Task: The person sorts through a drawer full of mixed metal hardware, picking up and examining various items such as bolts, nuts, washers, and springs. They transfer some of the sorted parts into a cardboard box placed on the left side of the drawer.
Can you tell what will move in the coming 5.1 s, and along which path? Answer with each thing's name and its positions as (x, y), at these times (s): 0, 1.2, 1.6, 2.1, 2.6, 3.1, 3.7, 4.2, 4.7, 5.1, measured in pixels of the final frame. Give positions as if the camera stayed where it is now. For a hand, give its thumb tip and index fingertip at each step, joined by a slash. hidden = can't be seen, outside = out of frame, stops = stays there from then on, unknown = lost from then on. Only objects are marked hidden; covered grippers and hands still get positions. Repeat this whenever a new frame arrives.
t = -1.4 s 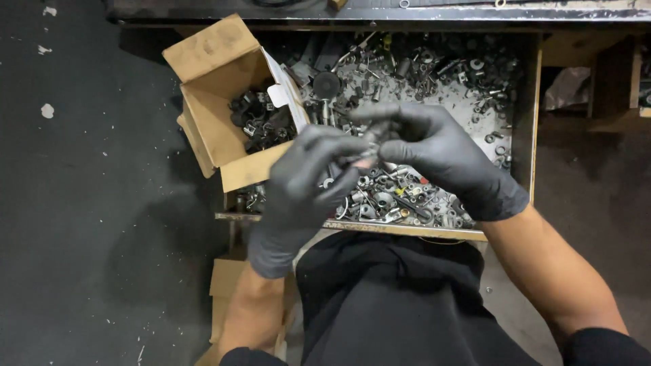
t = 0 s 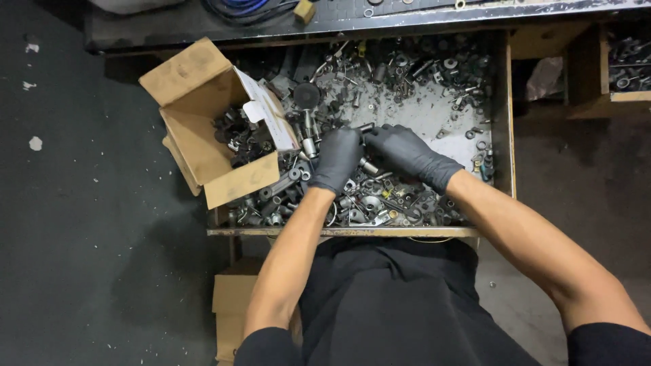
short hex bolt: hidden hidden (498, 147) (489, 134) (565, 134) outside hidden hidden hidden hidden
left hand: (357, 147)/(358, 148) (456, 152)/(456, 146) (458, 180)/(462, 166) (382, 145)/(383, 143) (437, 153)/(435, 145) (580, 211)/(600, 192) (566, 130)/(585, 119) (423, 136)/(426, 97) (418, 145)/(417, 120) (414, 122)/(416, 119)
right hand: (372, 163)/(369, 146) (444, 159)/(445, 143) (514, 137)/(490, 139) (495, 140)/(485, 138) (576, 123)/(559, 115) outside outside (548, 80)/(550, 64) (451, 124)/(453, 110) (443, 105)/(445, 92)

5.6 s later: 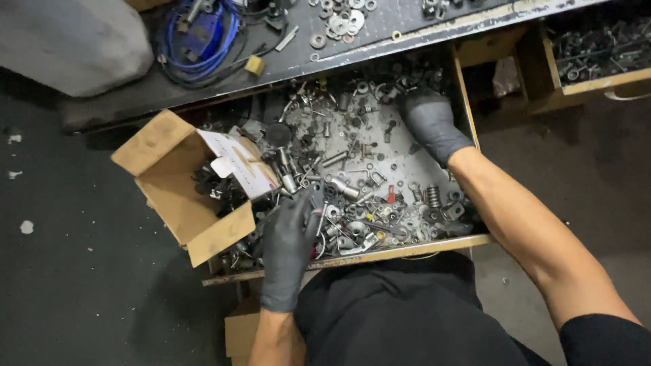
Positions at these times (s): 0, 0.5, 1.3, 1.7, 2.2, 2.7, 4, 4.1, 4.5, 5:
small square metal clip: hidden hidden (444, 140) (443, 140) (441, 140) (445, 140) hidden hidden (437, 156) hidden
left hand: (321, 211)/(314, 187) (365, 117)/(365, 109) (373, 117)/(377, 104) (375, 147)/(380, 133) (380, 153)/(381, 140) (375, 150)/(374, 139) outside outside (394, 160)/(389, 152) (322, 207)/(314, 189)
right hand: (404, 103)/(407, 100) (408, 129)/(414, 120) (449, 144)/(441, 140) (444, 143)/(439, 140) (443, 145)/(437, 140) (445, 146)/(440, 140) (448, 148)/(440, 142) (448, 147)/(440, 141) (442, 148)/(421, 130) (334, 169)/(295, 160)

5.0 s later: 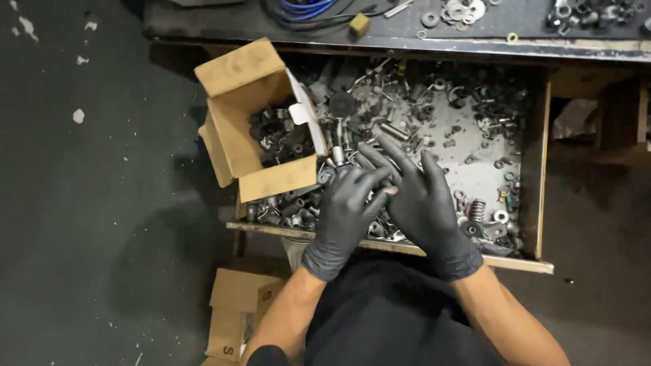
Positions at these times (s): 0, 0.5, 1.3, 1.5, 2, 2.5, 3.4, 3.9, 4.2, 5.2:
thin metal pin: hidden hidden hidden hidden (390, 181) (419, 192) hidden hidden hidden hidden
left hand: (394, 188)/(395, 168) (262, 145)/(264, 117) (402, 158)/(395, 152) (401, 151)/(400, 150) (376, 188)/(383, 181) (408, 196)/(412, 186) (399, 192)/(395, 184) (410, 163)/(413, 153) (415, 152)/(413, 152) (418, 166)/(425, 150)
right hand: (428, 153)/(380, 134) (503, 143)/(460, 130) (473, 166)/(471, 155) (468, 166)/(466, 151) (463, 170)/(462, 152) (427, 202)/(425, 181) (468, 185)/(465, 168) (491, 172)/(486, 154) (493, 170)/(490, 152) (516, 160)/(511, 143)

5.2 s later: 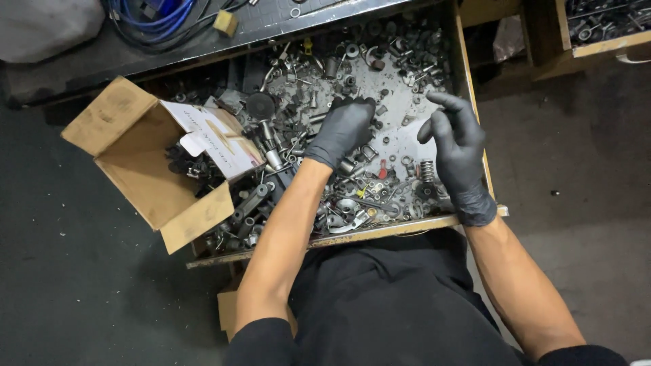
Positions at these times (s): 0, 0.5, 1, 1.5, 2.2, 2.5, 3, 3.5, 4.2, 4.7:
small silver bracket: hidden hidden (335, 105) (322, 157) (313, 169) (274, 180) hidden hidden hidden hidden
left hand: (366, 136)/(368, 118) (365, 130)/(370, 108) (335, 121)/(335, 84) (315, 159)/(313, 117) (314, 190)/(304, 134) (271, 200)/(254, 167) (165, 208)/(157, 167) (314, 222)/(293, 192) (313, 190)/(296, 165) (316, 219)/(309, 199)
right hand: (438, 112)/(429, 95) (411, 168)/(407, 156) (401, 169)/(396, 156) (334, 173)/(330, 148) (321, 165)/(322, 154) (278, 174)/(285, 162) (229, 113)/(211, 99) (318, 184)/(305, 171) (306, 156)/(303, 144) (357, 180)/(357, 172)

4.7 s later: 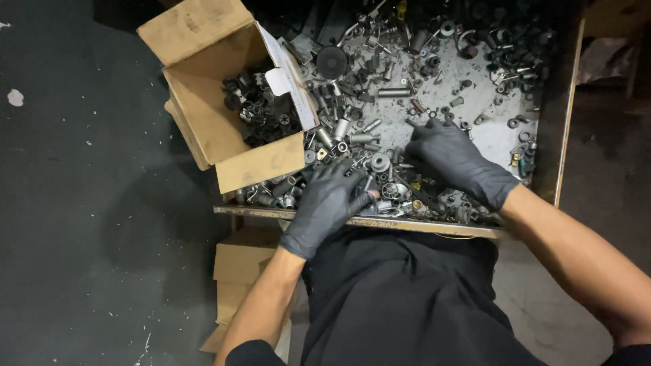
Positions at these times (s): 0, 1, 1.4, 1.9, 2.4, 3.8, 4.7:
left hand: (372, 196)/(364, 174) (386, 178)/(367, 144) (390, 192)/(371, 162) (382, 193)/(368, 166) (381, 192)/(370, 163) (359, 133)/(354, 120) (315, 197)/(324, 176)
right hand: (414, 168)/(415, 159) (411, 196)/(403, 182) (361, 145)/(337, 129) (344, 145)/(346, 131) (362, 142)/(348, 117) (359, 132)/(354, 117) (277, 108)/(267, 77)

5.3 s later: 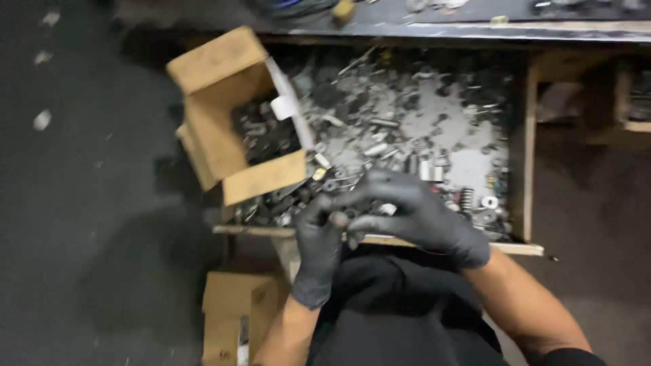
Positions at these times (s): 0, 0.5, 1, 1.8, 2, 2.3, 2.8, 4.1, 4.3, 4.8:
small metal sleeve: (351, 216) (577, 82) hidden hidden hidden hidden hidden hidden hidden hidden
small dark clip: hidden hidden hidden hidden hidden hidden hidden (345, 103) (281, 104) hidden
small grey metal piece: hidden hidden hidden hidden hidden hidden hidden (276, 177) (230, 78) hidden
left hand: (344, 215)/(347, 223) (401, 211)/(425, 209) (415, 217)/(409, 195) (361, 170)/(355, 153) (345, 134)/(338, 117) (381, 170)/(361, 139) (378, 184)/(369, 162) (295, 164)/(273, 149) (238, 131)/(231, 99) (361, 160)/(357, 136)
right hand: (352, 230)/(338, 200) (571, 86)/(584, 68) unknown

